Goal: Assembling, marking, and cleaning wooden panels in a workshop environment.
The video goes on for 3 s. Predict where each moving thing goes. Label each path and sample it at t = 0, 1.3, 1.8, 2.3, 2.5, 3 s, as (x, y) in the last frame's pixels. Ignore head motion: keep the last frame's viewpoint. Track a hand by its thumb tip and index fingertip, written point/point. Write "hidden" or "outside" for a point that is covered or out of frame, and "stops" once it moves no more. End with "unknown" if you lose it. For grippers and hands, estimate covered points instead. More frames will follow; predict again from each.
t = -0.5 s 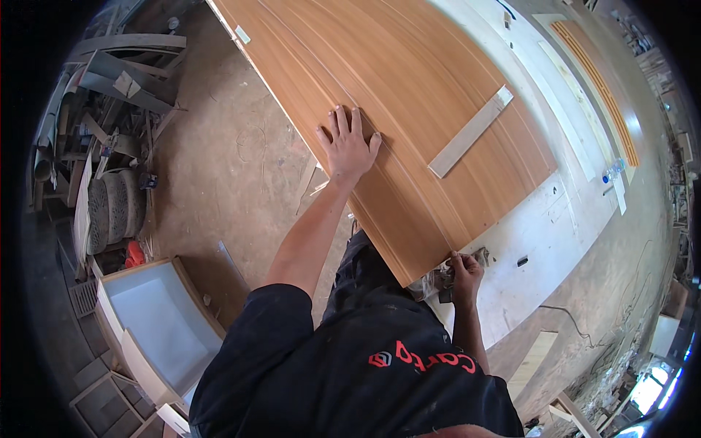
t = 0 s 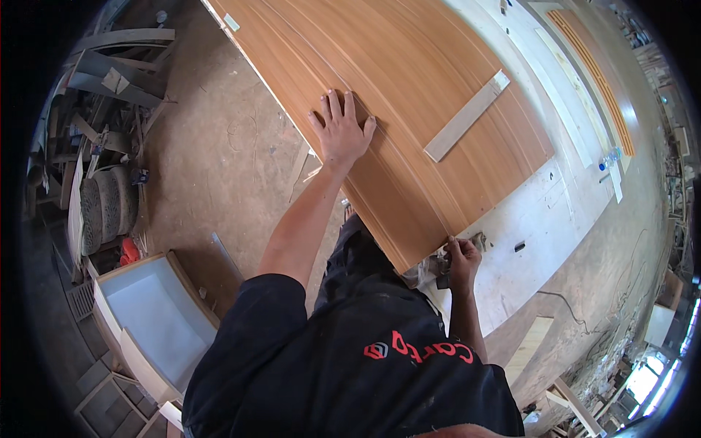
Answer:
long narrow wood-grain panel with white sticker: (320, 134) (325, 119) (328, 118) (334, 118) (336, 121) (338, 125)
left hand: (370, 117)/(345, 94) (379, 130)/(346, 96) (376, 129)/(345, 97) stops

